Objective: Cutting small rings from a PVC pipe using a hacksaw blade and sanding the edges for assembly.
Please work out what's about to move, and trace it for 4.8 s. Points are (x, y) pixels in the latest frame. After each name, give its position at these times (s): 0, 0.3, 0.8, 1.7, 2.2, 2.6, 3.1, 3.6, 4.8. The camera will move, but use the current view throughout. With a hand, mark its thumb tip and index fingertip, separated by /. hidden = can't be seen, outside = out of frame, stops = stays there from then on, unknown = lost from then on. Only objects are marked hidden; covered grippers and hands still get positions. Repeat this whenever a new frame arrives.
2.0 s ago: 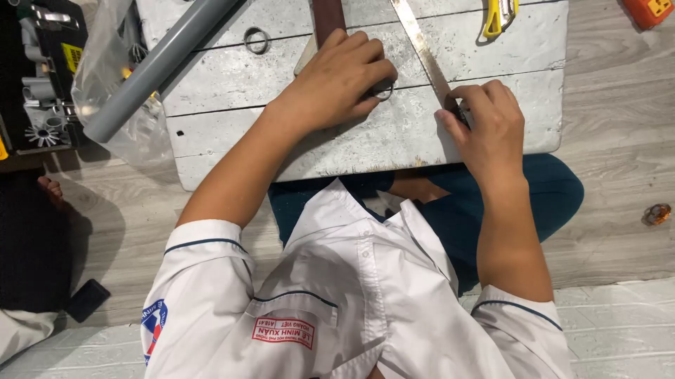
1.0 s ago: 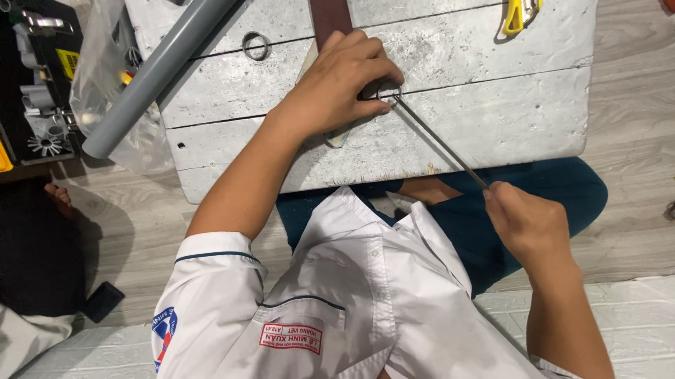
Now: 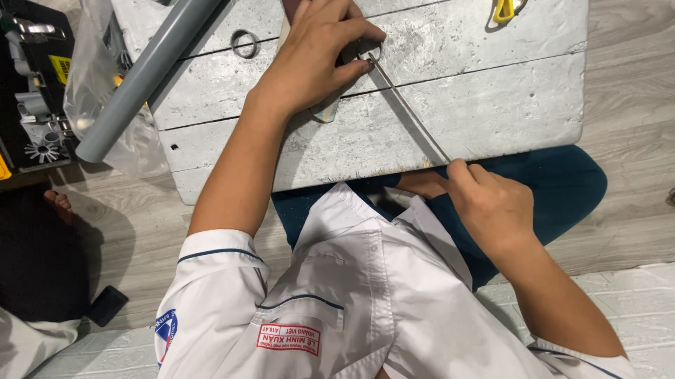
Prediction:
hacksaw blade: (419, 124) (425, 125) (449, 110) (423, 119) (421, 127) (418, 126) (425, 121) (430, 120) (454, 85)
left hand: (364, 68)/(378, 37) (365, 69)/(376, 38) (366, 67)/(377, 37) (366, 69)/(373, 39) (367, 69)/(373, 39) (366, 64)/(371, 43) (368, 66)/(372, 45) (369, 70)/(373, 44) (373, 79)/(379, 42)
right hand: (450, 173)/(464, 177) (462, 174)/(469, 175) (478, 166)/(481, 167) (454, 168)/(464, 172) (456, 174)/(464, 175) (455, 173)/(457, 175) (461, 174)/(471, 173) (469, 168)/(475, 169) (488, 132)/(496, 133)

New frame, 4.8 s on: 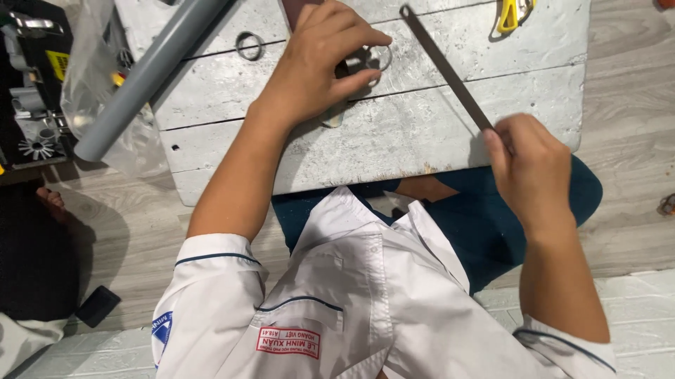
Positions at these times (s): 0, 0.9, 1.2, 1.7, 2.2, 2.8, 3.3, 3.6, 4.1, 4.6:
hacksaw blade: (458, 86) (459, 56) stops
thin gray PVC ring: (378, 57) (351, 27) (328, 30) (376, 55) (399, 78) (396, 68) (392, 74) (376, 97) (364, 116) hidden
maroon sandpaper sheet: (332, 114) (332, 114) (323, 70) (459, 55) (428, 30) (437, 31) (425, 51) (419, 81) (384, 102) (384, 83)
left hand: (378, 80)/(385, 43) (342, 37)/(344, 44) (312, 24)/(321, 35) (375, 81)/(371, 87) (408, 96)/(398, 88) (404, 93)/(395, 92) (387, 90)/(383, 98) (371, 112)/(366, 119) (355, 120)/(359, 136) (364, 113)/(365, 131)
right hand: (489, 134)/(497, 136) (383, 105)/(400, 82) (346, 100)/(343, 89) (483, 90)/(495, 59) (423, 92)/(423, 84) (408, 94)/(410, 88) (404, 92)/(411, 72) (403, 92)/(408, 84) (384, 105)/(376, 108) (390, 78)/(380, 100)

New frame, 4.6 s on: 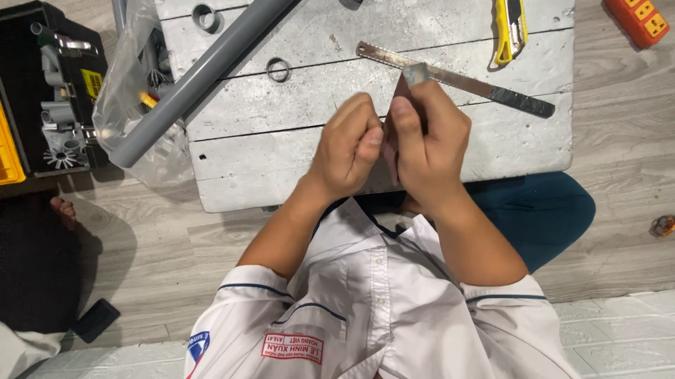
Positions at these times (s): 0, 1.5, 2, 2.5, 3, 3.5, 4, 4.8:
thin gray PVC ring: hidden (360, 141) hidden hidden hidden hidden (363, 163) (383, 184)
maroon sandpaper sheet: (401, 100) (429, 133) (406, 133) (409, 141) (403, 173) (404, 199) (444, 189) (412, 205)
left hand: (376, 129)/(375, 146) (349, 129)/(352, 150) (375, 151)/(374, 168) (388, 151)/(380, 162) (401, 156)/(387, 166) (379, 134)/(382, 145) (350, 169)/(362, 177) (368, 195)/(379, 192)
right hand: (400, 100)/(390, 119) (441, 120)/(435, 118) (398, 129)/(396, 122) (394, 145)/(390, 137) (410, 143)/(402, 139) (408, 155)/(401, 153) (452, 154)/(456, 141) (399, 181)/(393, 170)

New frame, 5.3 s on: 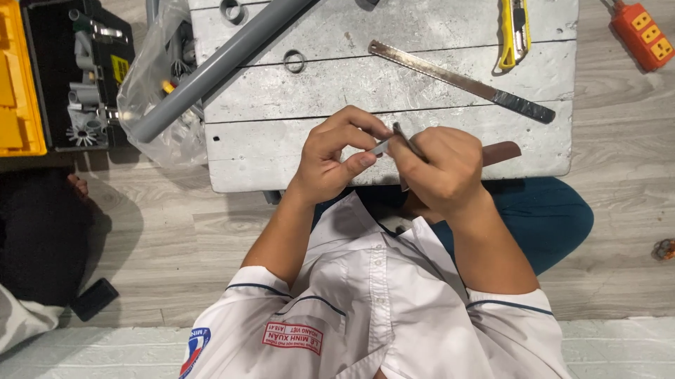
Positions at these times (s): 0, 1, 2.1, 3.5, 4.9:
hacksaw blade: (462, 82) (462, 82) (462, 82) (462, 82) (455, 68)
thin gray PVC ring: (380, 147) (371, 114) hidden hidden (374, 86)
maroon sandpaper sheet: (411, 149) (474, 95) (322, 113) (290, 108) (290, 108)
short gray PVC pipe: outside outside outside (385, 103) (388, 112)
left hand: (377, 156)/(380, 157) (382, 129)/(375, 100) (300, 116)/(285, 109) (392, 125)/(377, 88) (398, 120)/(393, 111)
right hand: (394, 138)/(389, 143) (522, 47)/(521, 16) (352, 127)/(360, 97) (454, 123)/(470, 111) (480, 108)/(490, 109)

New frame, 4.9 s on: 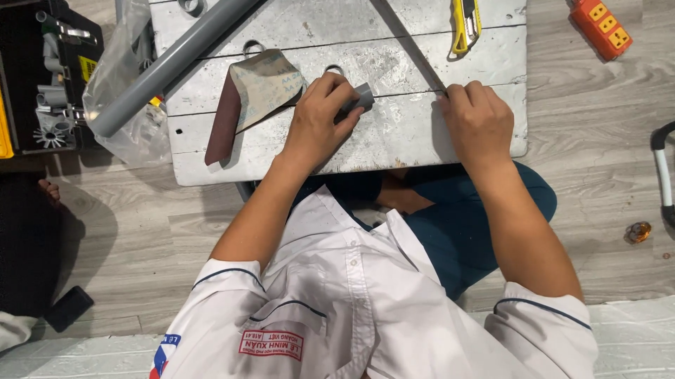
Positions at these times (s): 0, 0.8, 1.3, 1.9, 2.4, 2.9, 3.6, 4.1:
hacksaw blade: (418, 58) (371, 101) (372, 108) (378, 111) (456, 74) (421, 65) (426, 3) (426, 3)
short gray PVC pipe: (350, 101) (350, 97) (348, 96) (350, 98) (331, 94) (334, 108) (355, 126) (379, 103)
long gray PVC pipe: (174, 61) (174, 61) (174, 61) (174, 61) (174, 61) (174, 61) (174, 61) (226, 38)
left hand: (362, 110)/(356, 101) (355, 110)/(356, 89) (352, 110)/(352, 96) (354, 110)/(351, 85) (317, 98)/(338, 70) (351, 123)/(346, 94) (370, 148)/(357, 87) outside
right hand: (445, 96)/(453, 96) (409, 150)/(412, 153) (411, 159)/(413, 162) (415, 152)/(419, 157) (462, 135)/(465, 138) (442, 109)/(446, 111) (444, 124)/(463, 107) (360, 122)/(374, 93)

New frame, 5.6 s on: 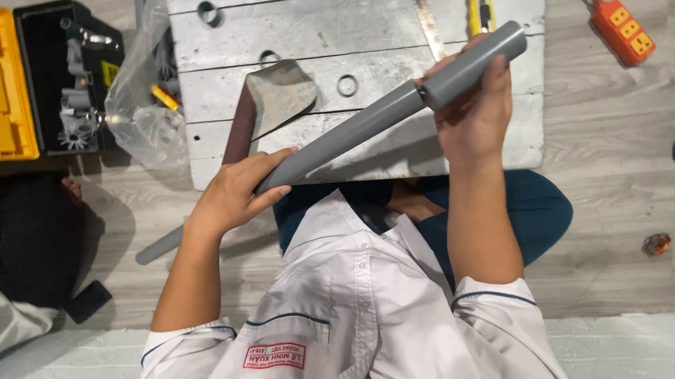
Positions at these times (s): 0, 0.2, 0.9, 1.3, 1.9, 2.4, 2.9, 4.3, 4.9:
short gray PVC pipe: (472, 65) (439, 65) (359, 112) (359, 112) (368, 89) (380, 78) (380, 71) (387, 60) (381, 75)
long gray PVC pipe: (311, 156) (296, 144) (325, 131) (294, 119) (284, 48) (247, 55) (260, 68) (275, 64) (275, 64)
stepped gray PVC fitting: hidden hidden (169, 111) (169, 111) (169, 111) (169, 111) (169, 111) (205, 99) (122, 126)
left hand: (286, 191)/(292, 149) (280, 180)/(282, 141) (324, 150)/(322, 104) (255, 166)/(236, 134) (266, 97)/(247, 69) (229, 89)/(205, 65) (240, 111)/(216, 81) (192, 114)/(179, 95) (107, 148)/(118, 123)
right hand: (506, 65)/(472, 46) (430, 67)/(443, 48) (451, 73)/(448, 44) (483, 23)/(486, 10) (382, 85)/(384, 60) (388, 77)/(388, 49) (388, 76)/(388, 40) (390, 79)/(389, 39) (388, 87)/(391, 47)

